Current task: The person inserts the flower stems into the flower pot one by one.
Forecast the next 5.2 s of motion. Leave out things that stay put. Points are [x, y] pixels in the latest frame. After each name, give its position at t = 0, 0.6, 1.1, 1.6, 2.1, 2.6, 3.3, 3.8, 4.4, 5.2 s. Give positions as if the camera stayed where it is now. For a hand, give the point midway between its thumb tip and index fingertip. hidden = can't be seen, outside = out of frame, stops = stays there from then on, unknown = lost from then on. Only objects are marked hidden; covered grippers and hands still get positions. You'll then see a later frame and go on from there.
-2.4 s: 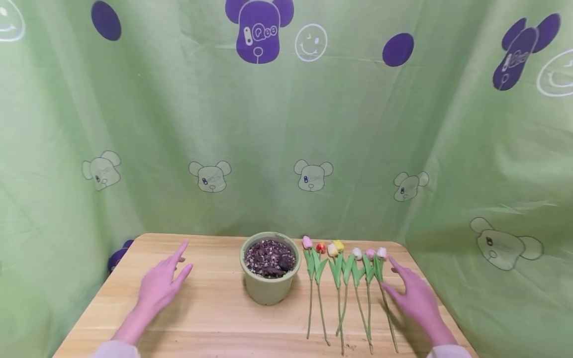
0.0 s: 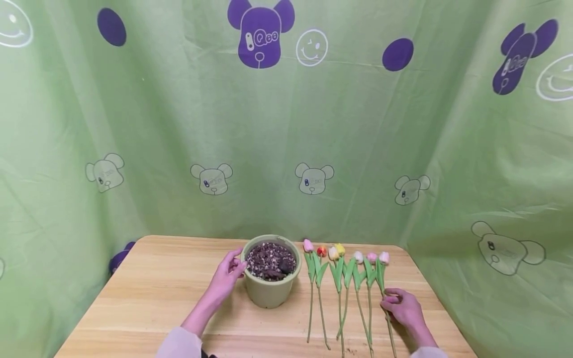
large pinkish-white tulip: [382, 290] [383, 290] [380, 284] [369, 274] [361, 260] [343, 243] [312, 223] [295, 215] [282, 213] [273, 216]
right hand: [396, 295] [398, 292] [394, 283] [384, 272] [373, 260] [356, 245] [324, 226] [306, 219] [294, 218] [284, 221]

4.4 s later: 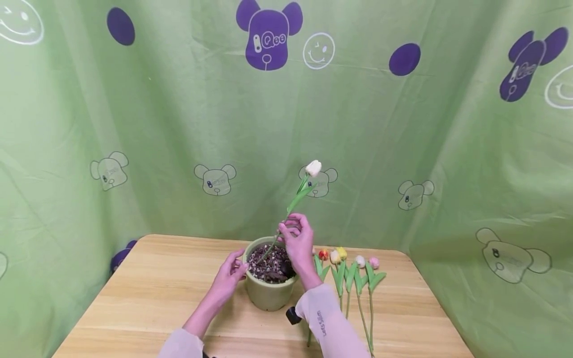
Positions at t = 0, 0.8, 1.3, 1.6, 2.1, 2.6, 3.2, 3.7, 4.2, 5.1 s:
large pinkish-white tulip: [286, 216] [277, 218] [270, 218] [267, 222] [265, 224] [259, 227] [258, 227] [257, 226] [257, 227] [252, 224]
right hand: [297, 220] [287, 223] [280, 226] [278, 230] [275, 233] [270, 238] [270, 240] [268, 238] [269, 238] [264, 247]

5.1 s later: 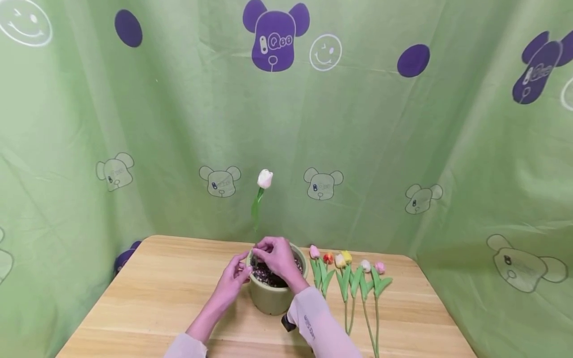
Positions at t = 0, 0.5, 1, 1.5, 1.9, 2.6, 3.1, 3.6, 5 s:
large pinkish-white tulip: [256, 227] [259, 227] [258, 226] [253, 229] [258, 230] [277, 234] stops
right hand: [268, 250] [269, 251] [268, 249] [268, 247] [271, 244] [289, 245] [353, 256] [397, 286] [390, 304]

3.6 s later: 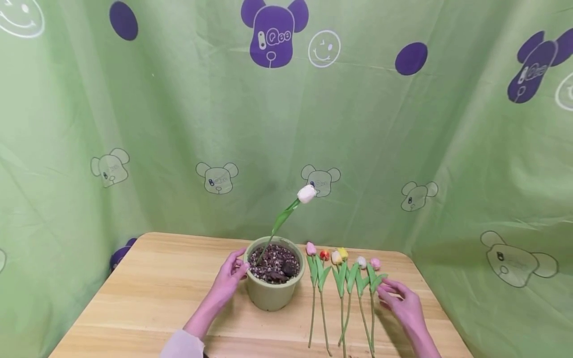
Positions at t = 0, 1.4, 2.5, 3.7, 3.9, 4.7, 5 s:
pink tulip: [372, 293] [369, 294] [354, 272] [333, 247] [334, 245] [348, 238] [355, 233]
right hand: [393, 282] [385, 299] [369, 274] [343, 259] [345, 259] [362, 254] [367, 248]

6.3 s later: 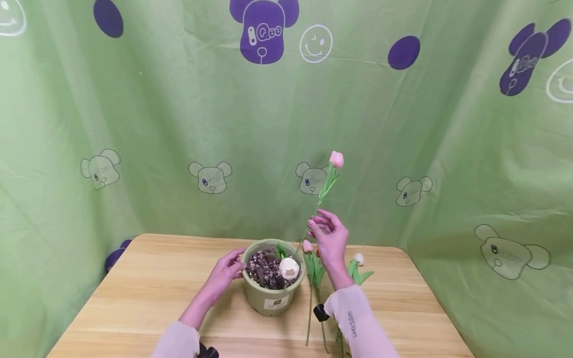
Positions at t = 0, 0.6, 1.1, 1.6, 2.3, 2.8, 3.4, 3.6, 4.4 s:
pink tulip: [318, 205] [310, 205] [303, 208] [295, 214] [289, 217] [286, 219] stops
right hand: [326, 215] [317, 217] [311, 220] [305, 224] [299, 229] [297, 232] [295, 236] stops

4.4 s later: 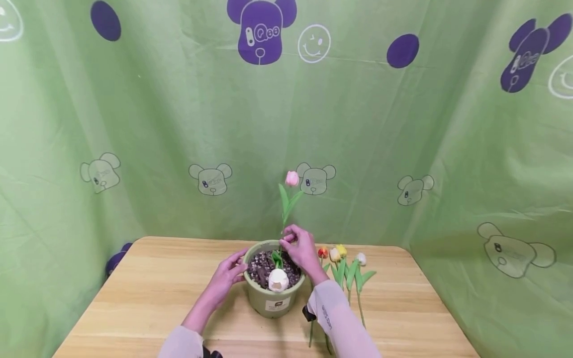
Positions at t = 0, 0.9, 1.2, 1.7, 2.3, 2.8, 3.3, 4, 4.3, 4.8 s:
small white tulip: [358, 291] [358, 291] [358, 291] [358, 291] [358, 291] [358, 291] [361, 297] [362, 297] [365, 295] [370, 287]
right hand: [295, 238] [300, 232] [306, 231] [327, 237] [373, 267] [379, 293] [374, 299] [373, 302] [375, 297] [379, 290]

